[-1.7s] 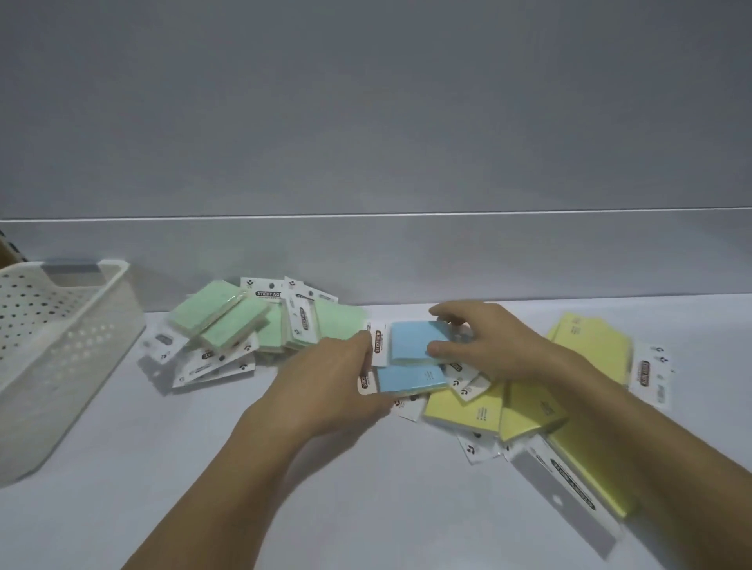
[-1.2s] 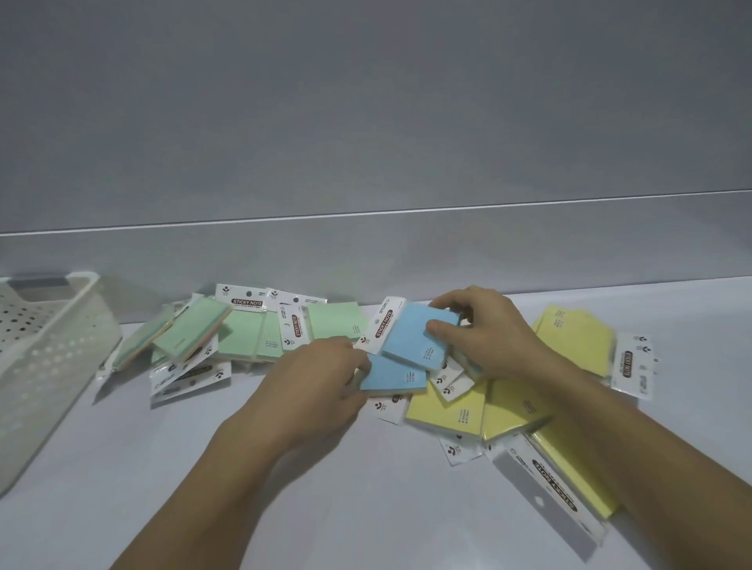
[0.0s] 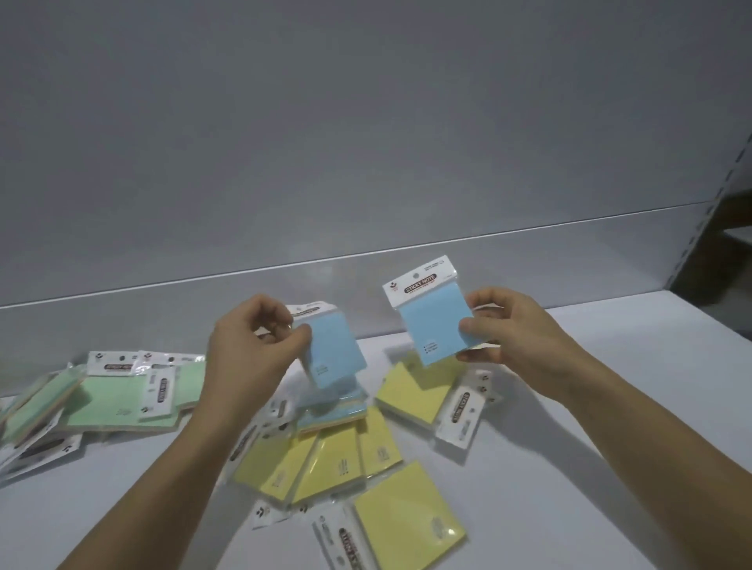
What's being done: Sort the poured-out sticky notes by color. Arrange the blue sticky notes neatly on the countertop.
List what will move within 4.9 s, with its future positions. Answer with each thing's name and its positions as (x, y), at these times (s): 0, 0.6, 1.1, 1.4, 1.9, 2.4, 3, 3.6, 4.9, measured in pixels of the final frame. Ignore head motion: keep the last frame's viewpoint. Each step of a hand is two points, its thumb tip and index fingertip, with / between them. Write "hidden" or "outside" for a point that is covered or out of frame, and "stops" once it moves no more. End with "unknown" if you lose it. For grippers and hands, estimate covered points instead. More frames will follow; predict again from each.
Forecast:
blue sticky note pack: (435, 315) (626, 314) (625, 316) (633, 317) (633, 317) (633, 317) (633, 317) (633, 317) hidden
blue sticky note pack: (329, 347) (582, 324) (592, 324) (592, 324) (592, 324) (592, 324) (592, 324) (592, 324) hidden
blue sticky note pack: (330, 395) (330, 395) (330, 395) (330, 395) (330, 395) (328, 392) (334, 387) (361, 332) (645, 317)
blue sticky note pack: (331, 415) (331, 415) (331, 415) (331, 415) (331, 415) (331, 415) (331, 398) (331, 385) (590, 318)
left hand: (304, 330)/(290, 330) (556, 314)/(553, 313) (522, 312)/(525, 311) (407, 344)/(411, 333) (280, 370)/(289, 356) (316, 457)/(307, 419) (314, 408)/(298, 356) (331, 395)/(295, 345) (572, 315)/(564, 324)
right hand: (463, 327)/(461, 315) (673, 326)/(671, 310) (664, 318)/(650, 318) (519, 340)/(508, 330) (343, 368)/(335, 353) (332, 390)/(337, 367) (322, 402)/(345, 360) (383, 335)/(374, 307) (675, 318)/(686, 314)

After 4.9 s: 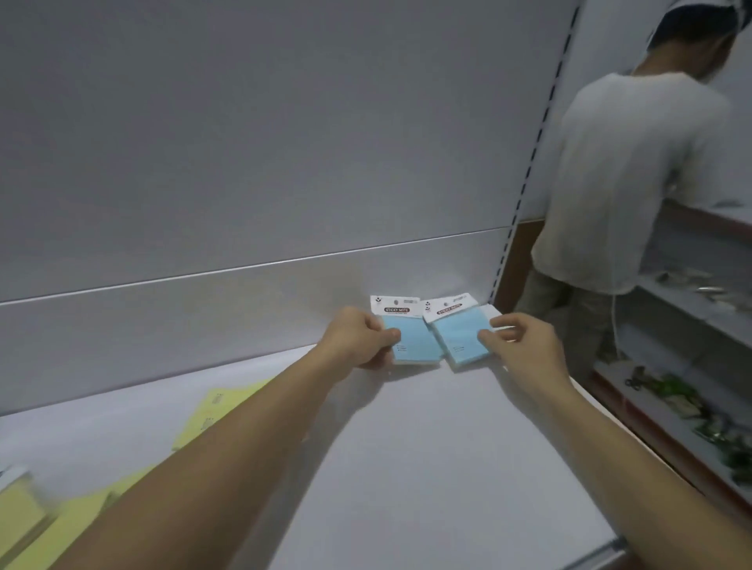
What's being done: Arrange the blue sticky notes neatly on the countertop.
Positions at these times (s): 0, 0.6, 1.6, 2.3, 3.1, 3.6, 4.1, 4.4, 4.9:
yellow sticky note pack: outside outside outside outside (32, 426) (48, 426) outside outside hidden
yellow sticky note pack: (81, 551) (81, 551) (81, 551) (72, 530) (183, 381) (167, 384) stops
yellow sticky note pack: (133, 517) (133, 517) (133, 517) (133, 517) (133, 517) (133, 517) (155, 491) (138, 448) (97, 416)
yellow sticky note pack: (214, 417) (214, 417) (214, 417) (214, 417) (214, 417) (214, 417) (214, 417) (237, 471) (181, 413)
yellow sticky note pack: hidden hidden hidden (90, 445) (90, 445) (90, 445) (90, 445) (132, 442) (119, 443)
left hand: (394, 335)/(383, 345) (328, 367)/(318, 343) outside outside/(0, 488) (36, 417)/(36, 410) (69, 422)/(77, 394) (126, 537)/(153, 470) (110, 491)/(124, 429) (82, 451)/(96, 418)
right hand: (478, 334)/(487, 330) (417, 367)/(416, 344) (17, 501)/(46, 454) (19, 556)/(48, 472) (198, 358)/(206, 367) (207, 364)/(205, 351) (210, 400)/(222, 369) (232, 456)/(234, 384) (189, 389)/(204, 362)

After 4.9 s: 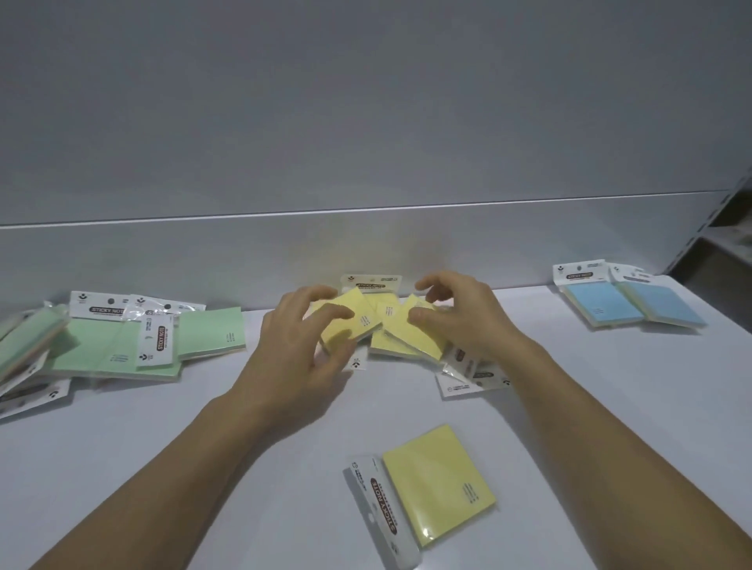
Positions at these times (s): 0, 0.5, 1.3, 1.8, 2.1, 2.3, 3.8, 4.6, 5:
blue sticky note pack: (660, 301) (660, 301) (660, 301) (691, 298) (657, 299) (664, 297) (636, 297) (682, 290) (675, 268)
blue sticky note pack: (598, 300) (598, 300) (598, 300) (598, 300) (601, 299) (601, 299) (525, 316) (533, 305) (527, 309)
yellow sticky note pack: (345, 320) (324, 315) stops
large yellow sticky note pack: (431, 485) (429, 440) (376, 380) (351, 375) stops
left hand: (354, 344)/(353, 320) (430, 468)/(437, 434) (432, 334)/(423, 297) (608, 311)/(571, 279) (613, 299)/(580, 278) (615, 298)/(591, 279) (516, 292)/(501, 282) (623, 319)/(602, 316) (608, 317)/(594, 318)
right hand: (411, 310)/(417, 289) (465, 311)/(461, 308) (530, 314)/(515, 289) (694, 295)/(681, 275) (664, 290)/(658, 276) (662, 293)/(661, 281) (601, 279)/(596, 274) (668, 288)/(648, 283) (666, 272)/(664, 268)

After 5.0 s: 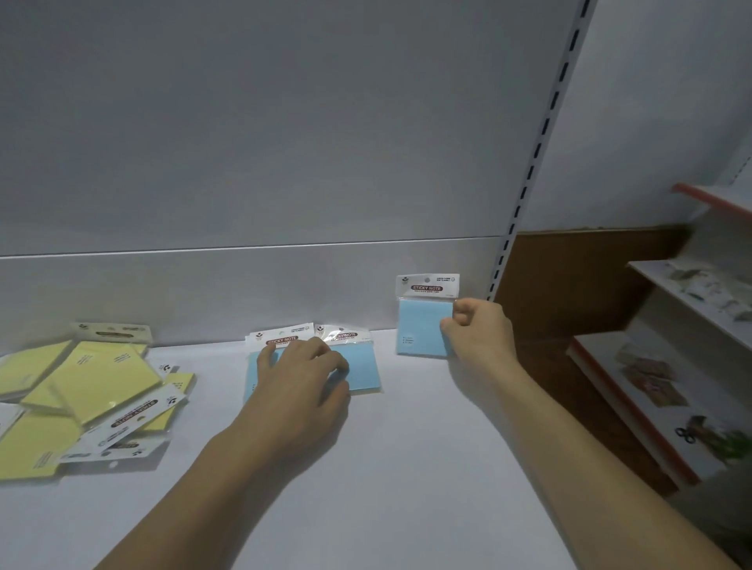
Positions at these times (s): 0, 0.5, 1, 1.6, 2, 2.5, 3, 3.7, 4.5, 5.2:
blue sticky note pack: (357, 363) (357, 363) (340, 364) (346, 337) (352, 346) (350, 344) (358, 332) stops
blue sticky note pack: hidden hidden hidden hidden hidden hidden (272, 369) (315, 357) (443, 374) (435, 378)
blue sticky note pack: (424, 322) (425, 338) (432, 328) stops
blue sticky note pack: (270, 364) (264, 360) (262, 364) (226, 362) (224, 359) (264, 368) (248, 370) (244, 356) (360, 387) (365, 380)
left hand: (340, 377)/(347, 375) (326, 388)/(341, 362) (293, 397)/(308, 386) (299, 380)/(313, 350) (300, 378)/(310, 366) (283, 368)/(293, 352) (241, 379)/(224, 359) (232, 367)/(194, 307) (345, 386)/(341, 347) (352, 387)/(339, 353)
right hand: (452, 321)/(444, 318) (447, 326)/(452, 323) (356, 362)/(376, 369) (372, 337)/(380, 321) (373, 338)/(381, 341) (363, 362)/(353, 359) (290, 375)/(290, 361) (342, 350)/(337, 325) (458, 367)/(466, 356) (435, 395)/(434, 363)

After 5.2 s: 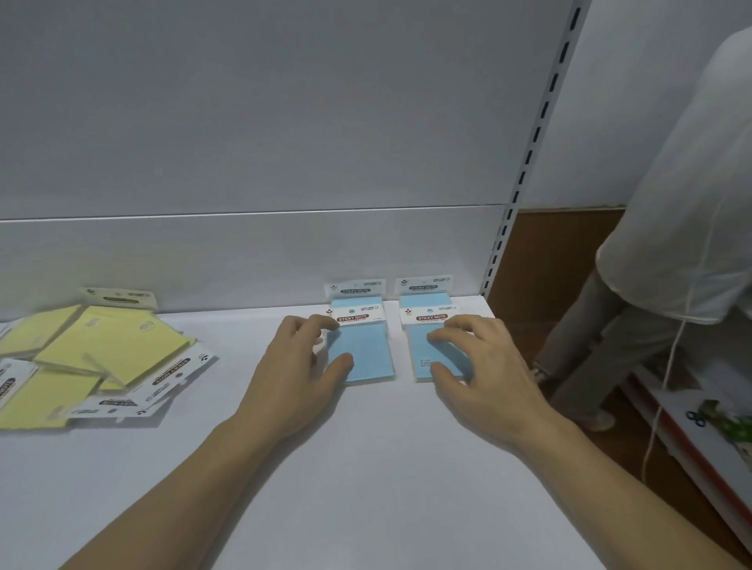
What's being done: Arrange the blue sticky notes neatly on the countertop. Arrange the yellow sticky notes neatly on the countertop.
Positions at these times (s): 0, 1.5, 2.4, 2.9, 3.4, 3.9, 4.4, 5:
blue sticky note pack: (430, 347) (429, 352) (403, 347) stops
yellow sticky note pack: hidden hidden hidden outside (31, 341) outside outside outside
yellow sticky note pack: (117, 311) (117, 311) (117, 311) (117, 311) (82, 383) (38, 389) stops
yellow sticky note pack: (35, 331) (35, 331) (46, 335) (16, 402) (33, 411) stops
yellow sticky note pack: (136, 349) (136, 349) (152, 349) (150, 404) hidden hidden hidden hidden
yellow sticky note pack: (71, 347) (71, 347) (53, 347) (14, 406) outside stops
left hand: (348, 354)/(335, 321) (335, 392)/(334, 334) (22, 370)/(63, 318) outside/(31, 385) (36, 361)/(60, 327) outside/(8, 326) outside outside
right hand: (431, 364)/(431, 333) (427, 353)/(426, 325) (107, 329)/(116, 314) (100, 382)/(109, 367) (67, 350)/(85, 344) (55, 343)/(48, 309) (32, 310)/(32, 318) (38, 308)/(36, 306)

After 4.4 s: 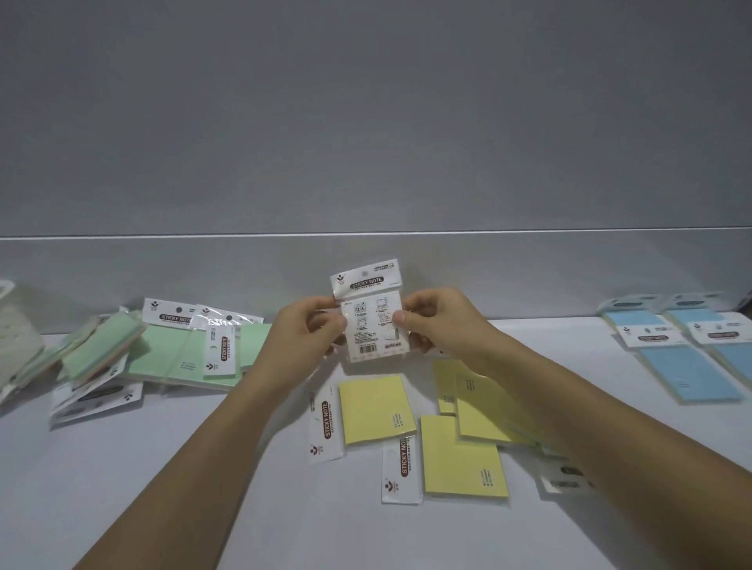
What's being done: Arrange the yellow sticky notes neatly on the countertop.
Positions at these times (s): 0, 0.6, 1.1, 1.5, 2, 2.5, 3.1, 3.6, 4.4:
yellow sticky note pack: (372, 320) (365, 322) (371, 321) (371, 333) (371, 338) (382, 338) stops
yellow sticky note pack: (370, 410) (370, 410) (370, 410) (370, 410) (370, 410) (415, 414) (438, 324) (436, 330) (437, 331)
left hand: (338, 319)/(343, 304) (348, 327)/(359, 313) (342, 328)/(347, 318) (354, 343)/(356, 342) (334, 332)/(341, 335) (365, 346)/(373, 332) (367, 354)/(380, 347) (365, 356)/(379, 347) (361, 356)/(376, 347)
right hand: (395, 314)/(395, 322) (386, 313)/(389, 311) (390, 318)/(400, 312) (386, 326)/(393, 329) (374, 384)/(371, 361) (415, 418)/(423, 383) (461, 327)/(463, 324) (460, 325)/(471, 334) (461, 325)/(469, 328)

